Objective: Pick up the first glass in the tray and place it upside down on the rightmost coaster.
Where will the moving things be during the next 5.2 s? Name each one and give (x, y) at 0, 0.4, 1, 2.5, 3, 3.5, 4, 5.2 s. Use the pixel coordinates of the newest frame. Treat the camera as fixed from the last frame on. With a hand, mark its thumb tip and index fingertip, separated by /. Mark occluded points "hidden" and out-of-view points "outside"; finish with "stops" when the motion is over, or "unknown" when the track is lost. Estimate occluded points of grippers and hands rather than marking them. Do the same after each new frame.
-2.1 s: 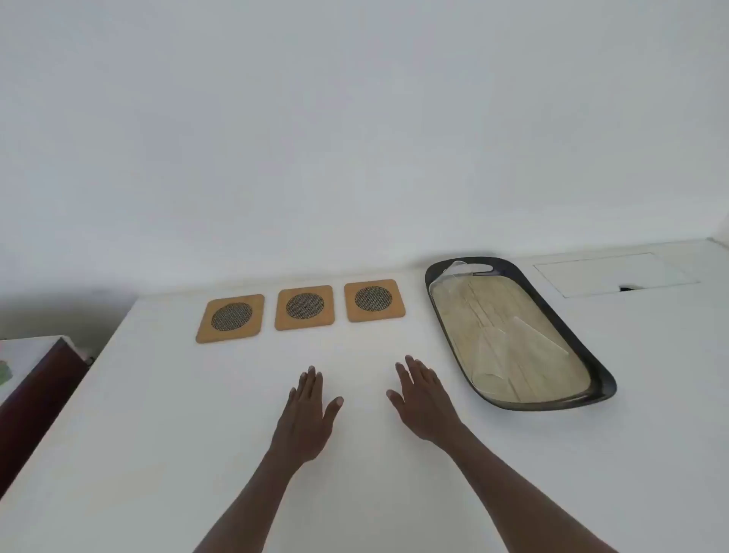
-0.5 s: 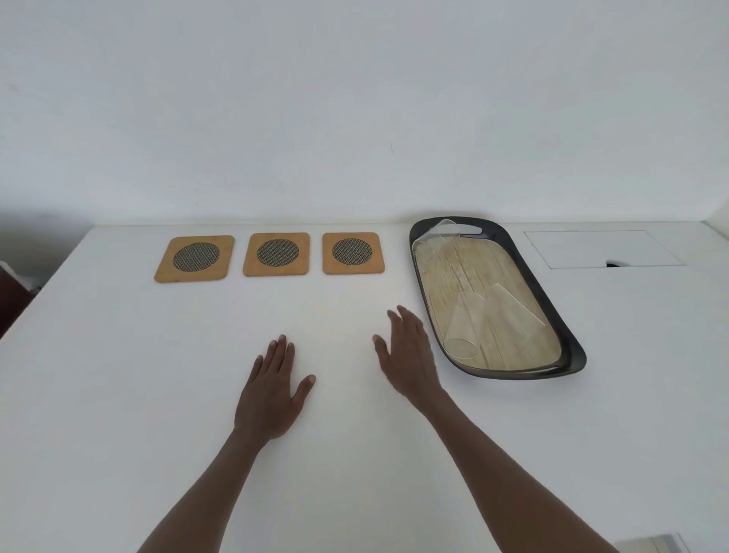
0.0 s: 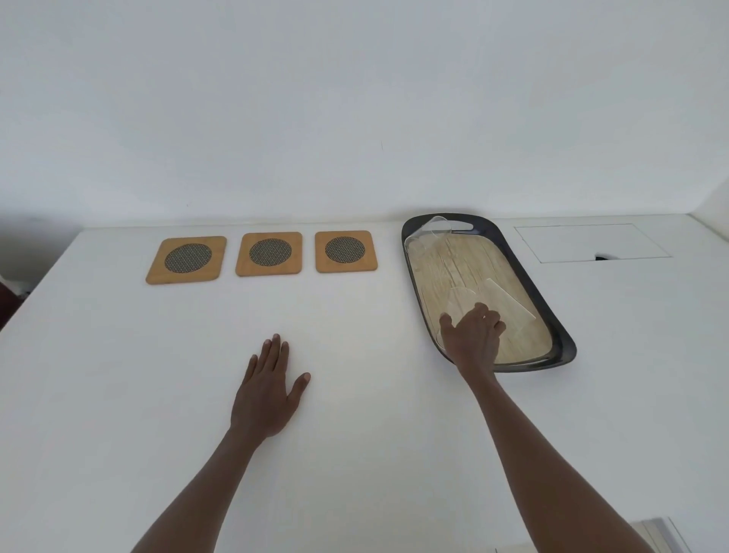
clear drinking glass: (460, 310) (456, 313) (465, 307) (450, 262) (412, 233) (370, 209) (348, 223) (344, 231)
left hand: (304, 374)/(280, 342) (323, 363)/(299, 331) (339, 359)/(313, 331) (341, 359)/(314, 330) (312, 320)/(286, 293) stops
right hand: (446, 319)/(479, 315) (442, 317)/(478, 316) (443, 319)/(477, 316) (435, 273)/(474, 249) (402, 245)/(433, 211) (360, 217)/(386, 187) (338, 224)/(359, 198) (341, 212)/(372, 196)

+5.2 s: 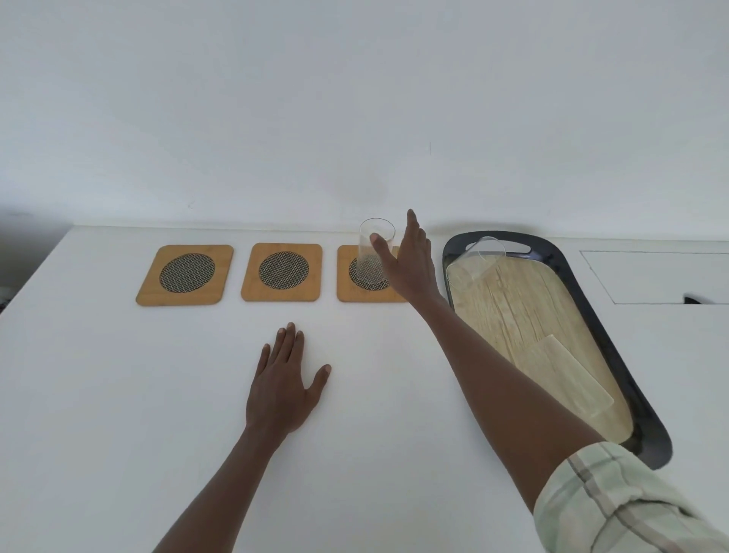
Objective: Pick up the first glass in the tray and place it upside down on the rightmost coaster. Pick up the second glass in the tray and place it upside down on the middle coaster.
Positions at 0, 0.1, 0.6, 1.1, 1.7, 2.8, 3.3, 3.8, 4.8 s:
clear drinking glass: (566, 377) (566, 377) (566, 377) (558, 365) (549, 366) (540, 338) (530, 338) (480, 317) (305, 258)
left hand: (323, 365)/(295, 332) (323, 366)/(293, 332) (343, 387)/(313, 349) (382, 422)/(349, 374) (384, 423)/(352, 376) (384, 422)/(352, 376) (384, 422)/(351, 374) (349, 405)/(317, 363) (235, 363)/(208, 334)
right hand: (374, 236)/(414, 213) (389, 239)/(422, 219) (496, 300)/(518, 277) (550, 386)/(582, 361) (547, 406)/(575, 363) (537, 364)/(591, 336) (524, 364)/(580, 324) (473, 344)/(528, 301) (286, 275)/(315, 229)

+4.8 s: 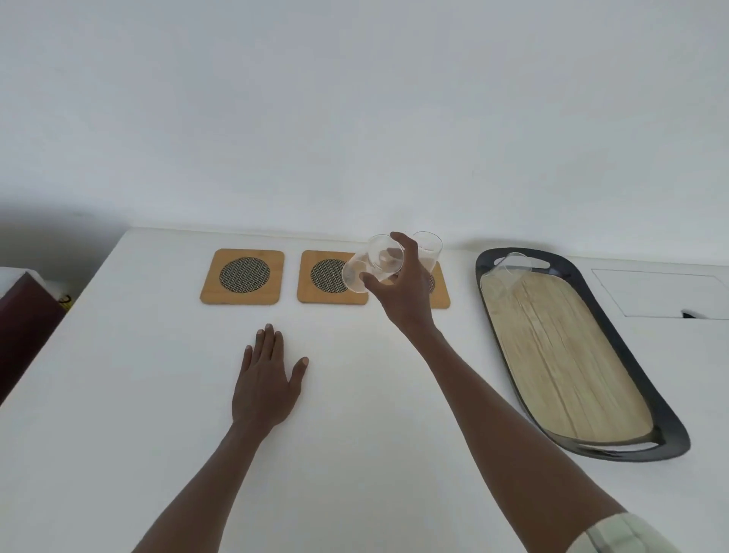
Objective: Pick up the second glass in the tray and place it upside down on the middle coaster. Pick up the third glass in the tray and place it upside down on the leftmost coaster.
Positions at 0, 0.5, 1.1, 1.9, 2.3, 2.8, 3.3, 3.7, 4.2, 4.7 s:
clear drinking glass: (372, 263) (339, 252) (334, 256) stops
left hand: (301, 357)/(272, 331) (300, 357)/(272, 331) (299, 357)/(272, 331) (300, 358)/(271, 332) (301, 359)/(271, 331) (335, 371)/(305, 342) (407, 371)/(377, 338) (438, 366)/(407, 334) (446, 363)/(420, 330) (444, 363)/(419, 331)
right hand: (363, 277)/(390, 238) (328, 256)/(353, 221) (322, 258)/(347, 229) (350, 242)/(375, 232) (377, 284)/(386, 275) (429, 316)/(432, 308) (509, 321)/(505, 317) (545, 321)/(538, 321) (562, 316)/(554, 315) (535, 291)/(542, 286)

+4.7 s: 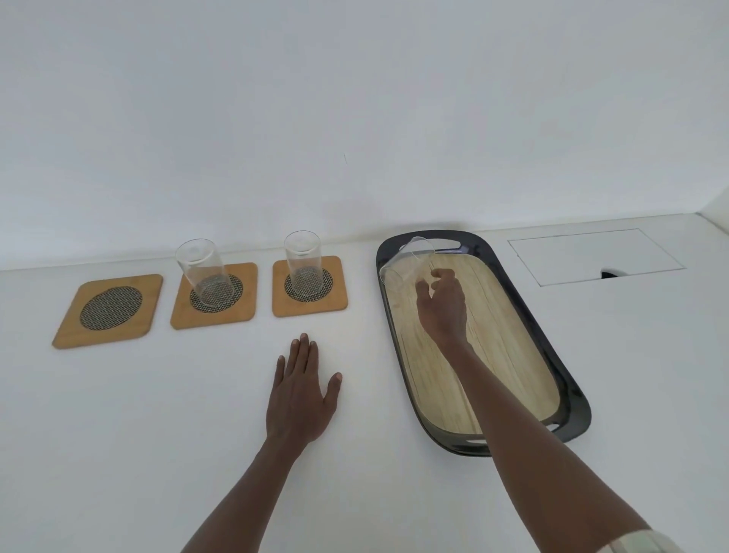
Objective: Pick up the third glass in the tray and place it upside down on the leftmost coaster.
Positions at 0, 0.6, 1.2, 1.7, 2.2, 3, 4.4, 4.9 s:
clear drinking glass: (407, 259) (406, 255) (410, 258) (419, 271) (430, 277) (427, 292) (333, 302) (198, 307)
left hand: (333, 374)/(308, 341) (334, 374)/(309, 341) (334, 374)/(309, 341) (334, 373)/(308, 341) (335, 373)/(309, 341) (335, 373)/(309, 341) (218, 406)/(185, 372) (89, 415)/(56, 385)
right hand: (423, 279)/(434, 272) (391, 257)/(427, 256) (389, 259)/(419, 265) (404, 276)/(436, 281) (419, 294)/(449, 276) (417, 307)/(450, 280) (320, 313)/(362, 269) (179, 319)/(227, 270)

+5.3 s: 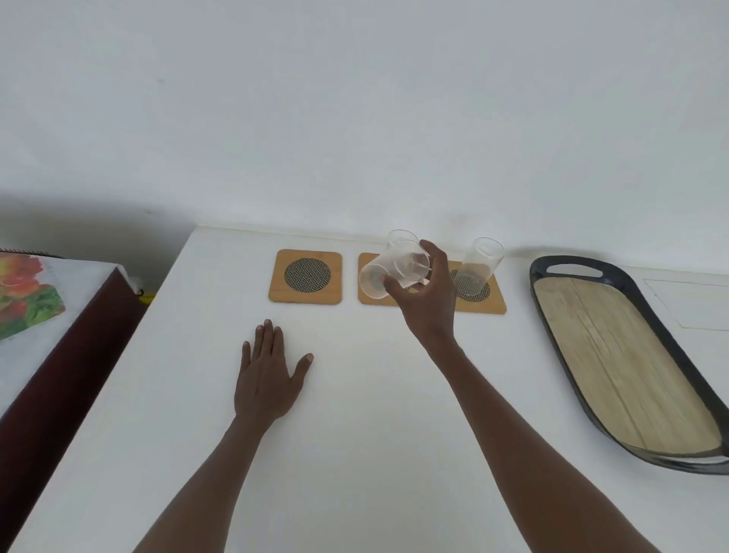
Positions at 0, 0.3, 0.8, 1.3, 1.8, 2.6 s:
clear drinking glass: (394, 270) (348, 253) (309, 250) (303, 253) stops
right hand: (385, 277)/(420, 244) (338, 260)/(368, 225) (299, 249)/(327, 221) (290, 252)/(319, 225) (288, 254)/(316, 229) (307, 257)/(332, 241)

